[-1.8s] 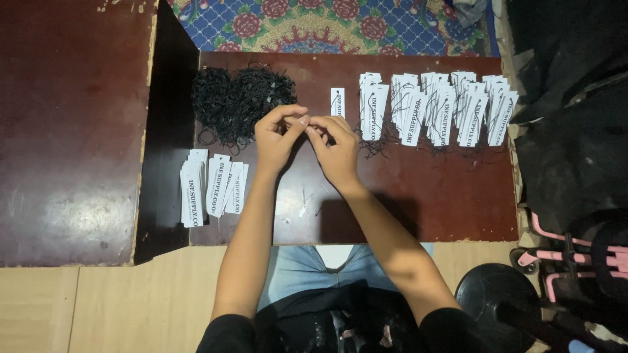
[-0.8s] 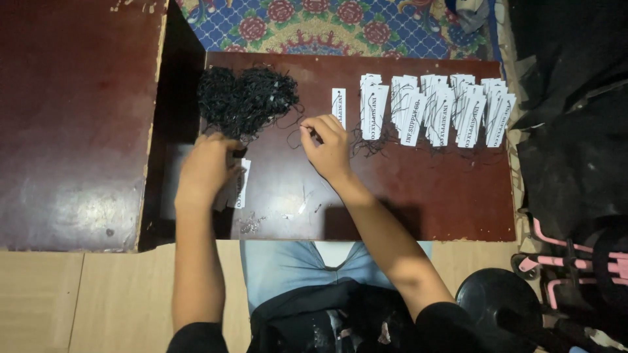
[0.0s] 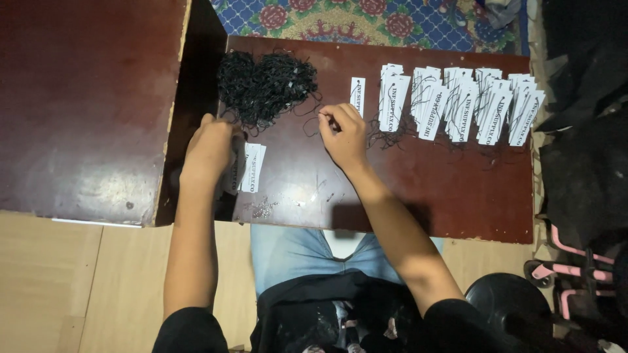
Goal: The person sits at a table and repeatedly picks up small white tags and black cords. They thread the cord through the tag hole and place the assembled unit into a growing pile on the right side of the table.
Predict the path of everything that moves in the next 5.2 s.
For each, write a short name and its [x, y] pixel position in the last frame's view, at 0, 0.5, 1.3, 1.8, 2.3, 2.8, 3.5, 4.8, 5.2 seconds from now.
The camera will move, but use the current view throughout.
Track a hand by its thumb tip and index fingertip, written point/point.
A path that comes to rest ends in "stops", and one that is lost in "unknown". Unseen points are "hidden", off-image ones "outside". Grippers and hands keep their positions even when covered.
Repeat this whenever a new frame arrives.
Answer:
white printed tag: hidden hidden [239, 161] [267, 144] [325, 121] [315, 132] [318, 127] [318, 126] [329, 115]
thin black cord: [309, 124] [310, 122] [310, 121] [310, 121] [336, 112] [326, 109] [333, 106] [320, 102] [326, 101]
left hand: [216, 150]/[230, 144] [221, 148]/[233, 142] [240, 138]/[241, 133] [271, 128]/[277, 123] [329, 91]/[334, 85] [322, 106]/[322, 98] [333, 105]/[333, 96] [282, 83]/[294, 91] [285, 87]/[288, 101]
right hand: [322, 114]/[322, 115] [323, 113]/[322, 115] [323, 113]/[321, 114] [322, 113]/[320, 114] [332, 107]/[327, 107] [329, 113]/[323, 112] [338, 111]/[330, 106] [329, 112]/[326, 112] [342, 106]/[340, 102]

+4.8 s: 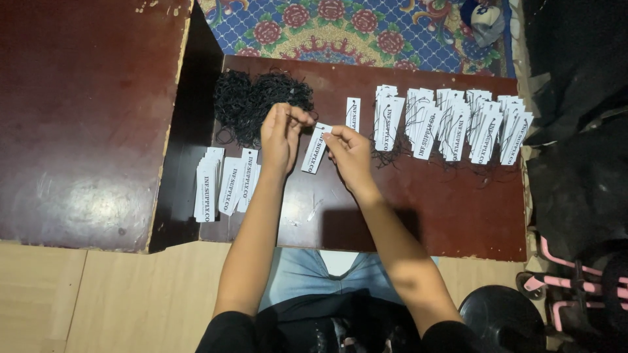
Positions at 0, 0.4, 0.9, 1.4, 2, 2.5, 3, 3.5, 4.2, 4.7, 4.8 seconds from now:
white printed tag: [316, 148] [327, 138] [348, 125] [343, 129] [337, 122] [324, 113] [318, 110] [336, 118] [352, 120] stops
thin black cord: [318, 125] [324, 123] [350, 146] [345, 148] [339, 141] [325, 136] [325, 127] [336, 126] [350, 138] stops
left hand: [280, 106]/[292, 114] [283, 110]/[286, 124] [322, 132]/[324, 135] [332, 136]/[325, 128] [332, 129]/[332, 128] [320, 121]/[321, 120] [315, 119]/[316, 120] [330, 129]/[330, 131] [337, 134]/[341, 129] [340, 141]/[345, 129] [340, 141]/[346, 128]
right hand: [327, 133]/[324, 134] [340, 128]/[337, 124] [364, 118]/[360, 112] [358, 122]/[351, 121] [344, 125]/[341, 121] [329, 132]/[326, 127] [340, 127]/[337, 122] [342, 127]/[341, 121] [362, 126]/[360, 124] stops

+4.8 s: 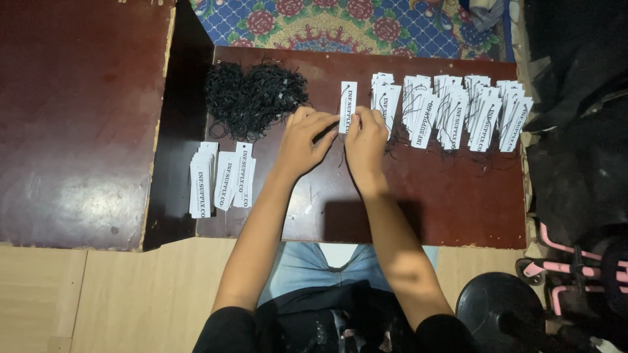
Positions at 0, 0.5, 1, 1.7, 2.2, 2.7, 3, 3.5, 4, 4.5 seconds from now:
thin black cord: [345, 126] [344, 97] [344, 97] [344, 97] [344, 97] [344, 97] [344, 97] hidden hidden hidden
thin black cord: hidden hidden [297, 105] [311, 111] [330, 113] [348, 109] [334, 108] [299, 124] [298, 131] [317, 123]
left hand: [335, 131]/[341, 118] [320, 116]/[324, 115] [288, 112]/[290, 106] [305, 111]/[310, 103] [320, 116]/[326, 101] [303, 105]/[305, 122] [279, 99]/[286, 124] [272, 100]/[278, 120] [288, 99]/[284, 113] [316, 117]/[304, 133]
right hand: [356, 116]/[355, 112] [331, 120]/[329, 118] [319, 126]/[316, 127] [321, 125]/[320, 108] [334, 114]/[326, 112] [392, 107]/[385, 111] [386, 112]/[376, 121] [310, 142]/[309, 142] [305, 151]/[301, 151] [316, 130]/[314, 119]

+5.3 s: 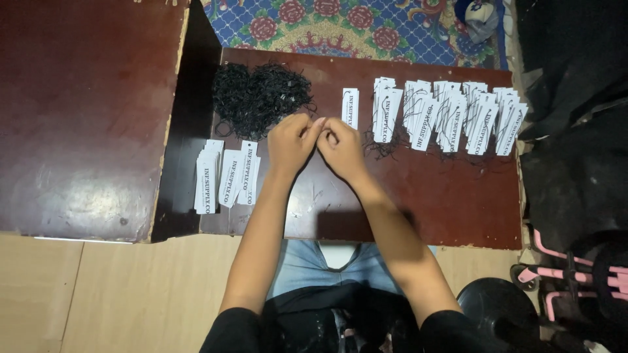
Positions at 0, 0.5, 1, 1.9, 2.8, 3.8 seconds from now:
white printed tag: [247, 173] [247, 173] [245, 172] [319, 132] [321, 144] [328, 136]
thin black cord: [323, 126] [296, 154] [296, 152] [335, 117] [333, 122] [333, 116]
left hand: [323, 121]/[308, 135] [250, 147]/[251, 136] [241, 155]/[241, 143] [327, 109]/[328, 108] [333, 121]/[332, 114] [330, 112]/[330, 111]
right hand: [323, 132]/[321, 135] [313, 141]/[312, 141] [314, 141]/[312, 140] [333, 120]/[327, 116] [334, 124]/[328, 122] [335, 122]/[333, 114]

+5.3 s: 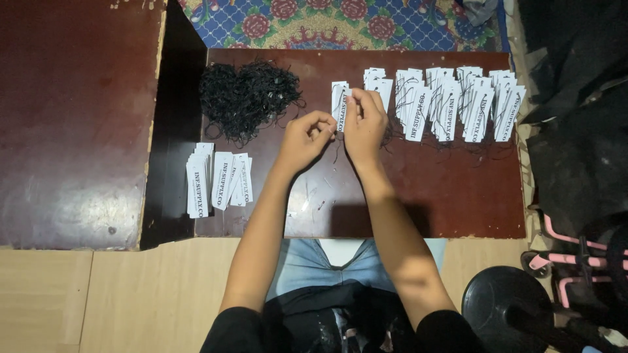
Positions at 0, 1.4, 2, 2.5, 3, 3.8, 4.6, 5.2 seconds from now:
white printed tag: [344, 110] [339, 107] [338, 103] [340, 101] [340, 101] [337, 96] stops
thin black cord: [339, 130] [338, 126] [336, 109] [338, 106] [338, 104] [335, 93] stops
left hand: [332, 128]/[336, 125] [320, 117]/[324, 112] [324, 122]/[334, 116] [322, 121]/[336, 112] [324, 124]/[339, 110] [299, 105]/[309, 87] [290, 94]/[299, 84] [291, 91]/[294, 89]
right hand: [353, 98]/[348, 94] [354, 98]/[359, 82] [338, 123]/[341, 114] [334, 124]/[341, 111] [332, 124]/[342, 111] [312, 122]/[313, 120] [310, 123]/[308, 117] [305, 125]/[305, 123]

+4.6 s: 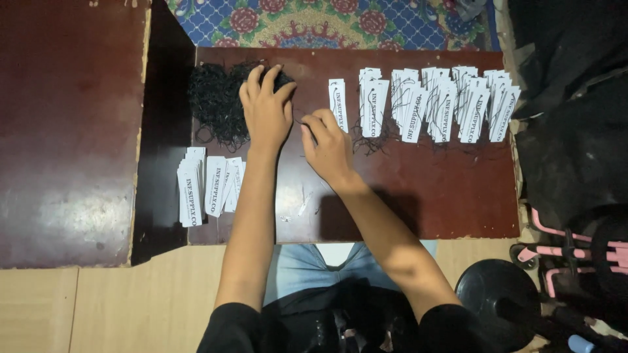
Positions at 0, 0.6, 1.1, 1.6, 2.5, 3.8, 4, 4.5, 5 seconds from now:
thin black cord: hidden [291, 91] [290, 87] [301, 106] [306, 124] [310, 104] [285, 114] [310, 112] [310, 110]
left hand: [284, 95]/[293, 85] [285, 92]/[288, 90] [288, 86]/[292, 81] [298, 101]/[303, 96] [296, 97]/[301, 88] [277, 85]/[276, 108] [259, 81]/[265, 103] [297, 97]/[295, 111] [297, 97]/[291, 110]
right hand: [306, 127]/[304, 120] [300, 129]/[301, 126] [302, 127]/[301, 126] [306, 123]/[304, 109] [311, 116]/[310, 120] [331, 105]/[329, 109] [294, 128]/[295, 130] [319, 116]/[321, 118] [322, 112]/[323, 115]

